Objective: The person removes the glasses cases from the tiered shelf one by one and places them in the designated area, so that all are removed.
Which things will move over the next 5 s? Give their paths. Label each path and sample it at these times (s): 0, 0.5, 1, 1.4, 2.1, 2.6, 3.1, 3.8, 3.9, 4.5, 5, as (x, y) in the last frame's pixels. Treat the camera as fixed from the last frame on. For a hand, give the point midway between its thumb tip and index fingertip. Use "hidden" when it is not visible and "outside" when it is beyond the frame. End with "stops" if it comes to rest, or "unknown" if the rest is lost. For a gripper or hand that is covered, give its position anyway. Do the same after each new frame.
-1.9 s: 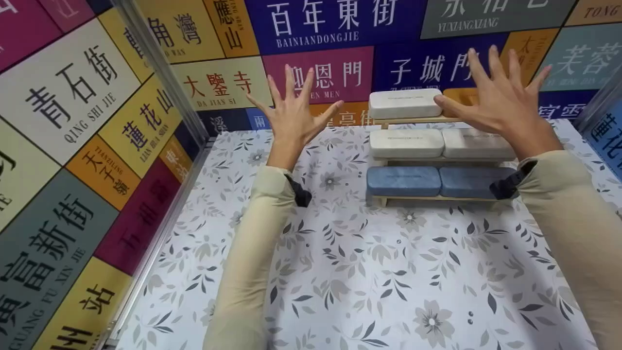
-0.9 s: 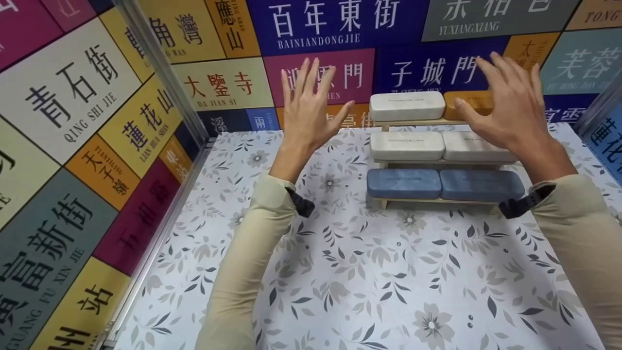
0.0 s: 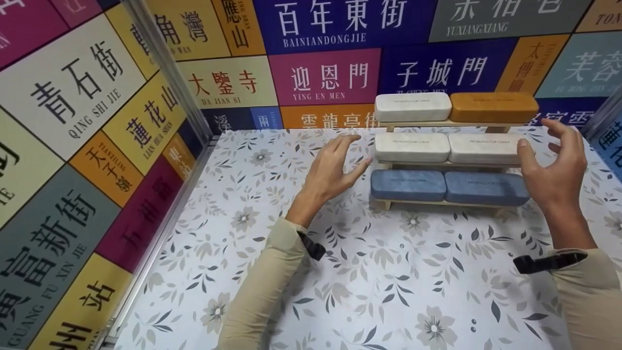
blue glasses case: (408, 185) (408, 185) (408, 185) (408, 184) (408, 184) (407, 184) (397, 178) (353, 148) (348, 145) (338, 154) (336, 160)
left hand: (371, 143) (379, 166) (386, 177) (387, 178) (386, 178) (386, 178) (373, 168) (329, 144) (324, 142) (319, 150) (323, 152)
right hand: (538, 125) (528, 157) (512, 175) (506, 189) (503, 193) stops

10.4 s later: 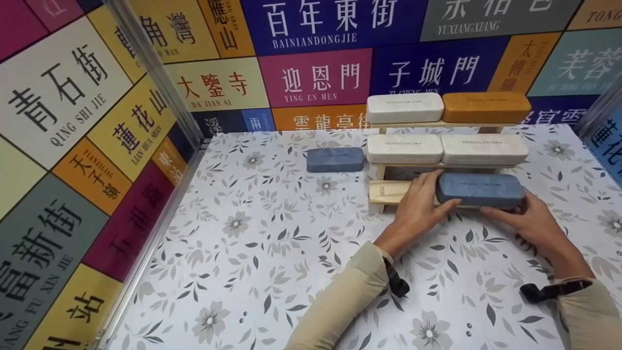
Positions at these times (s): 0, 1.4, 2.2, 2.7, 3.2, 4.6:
blue glasses case: (479, 189) (448, 174) (393, 138) (351, 130) (324, 132) (277, 153)
left hand: (456, 179) (424, 167) (367, 140) (328, 134) (304, 133) (262, 148)

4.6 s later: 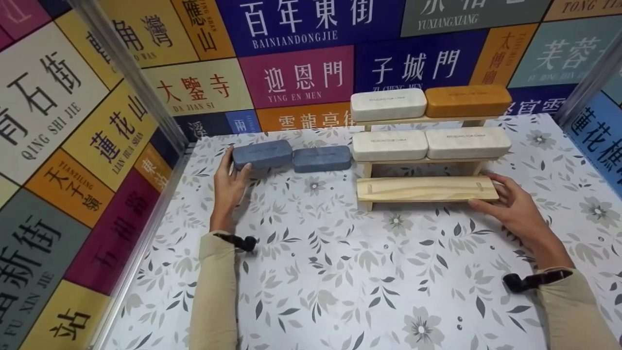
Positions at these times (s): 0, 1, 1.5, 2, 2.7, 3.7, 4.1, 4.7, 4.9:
left hand: (247, 150) (246, 160) (248, 161) (249, 160) (264, 154) (350, 143) (369, 140) stops

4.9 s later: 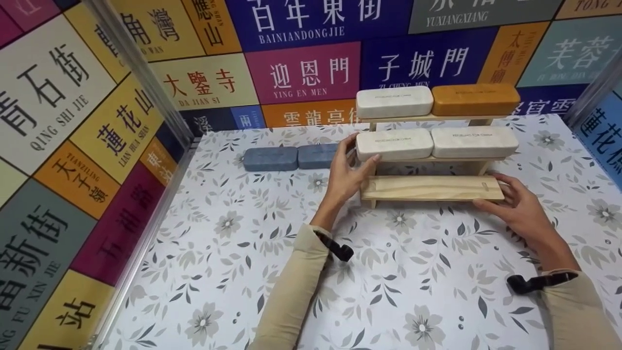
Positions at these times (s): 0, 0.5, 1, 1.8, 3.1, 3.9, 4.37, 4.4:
white glasses case: (395, 145) (393, 145) (392, 145) (376, 144) (329, 150) (327, 167) (329, 175) (329, 175)
left hand: (374, 140) (373, 142) (373, 143) (355, 142) (312, 146) (312, 158) (316, 166) (315, 166)

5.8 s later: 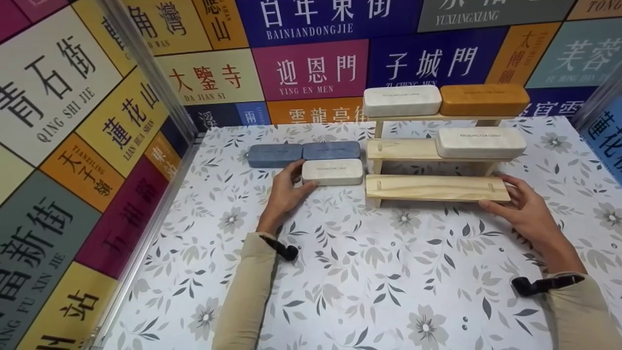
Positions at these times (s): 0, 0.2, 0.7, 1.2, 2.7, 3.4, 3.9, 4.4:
left hand: (317, 166) (317, 166) (316, 166) (309, 151) (428, 146) (446, 137) (452, 136) (454, 138)

